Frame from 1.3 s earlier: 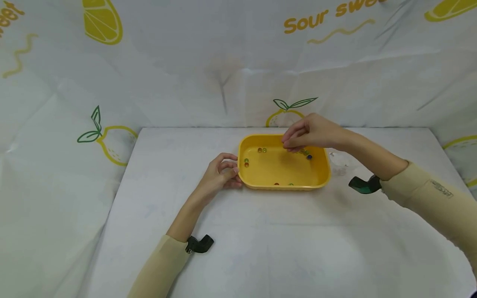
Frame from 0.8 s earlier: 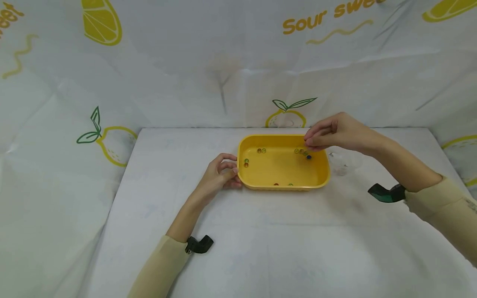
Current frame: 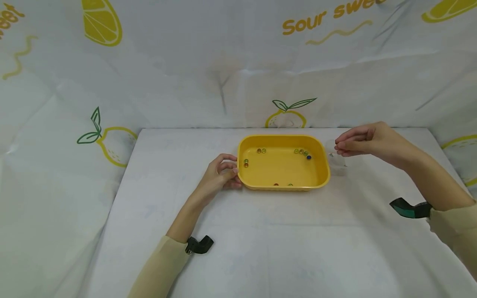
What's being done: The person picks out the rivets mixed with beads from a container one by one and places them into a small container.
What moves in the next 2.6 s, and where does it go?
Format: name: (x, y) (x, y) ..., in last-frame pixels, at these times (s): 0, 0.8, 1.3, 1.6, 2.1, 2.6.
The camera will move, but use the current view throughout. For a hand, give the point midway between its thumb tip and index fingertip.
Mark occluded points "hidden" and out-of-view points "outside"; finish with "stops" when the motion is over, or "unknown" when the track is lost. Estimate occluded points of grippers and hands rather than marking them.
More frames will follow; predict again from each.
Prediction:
small metal rivet: (335, 148) (344, 155) (344, 156) (343, 157) (344, 158) (343, 164)
right hand: (346, 145) (354, 153) stops

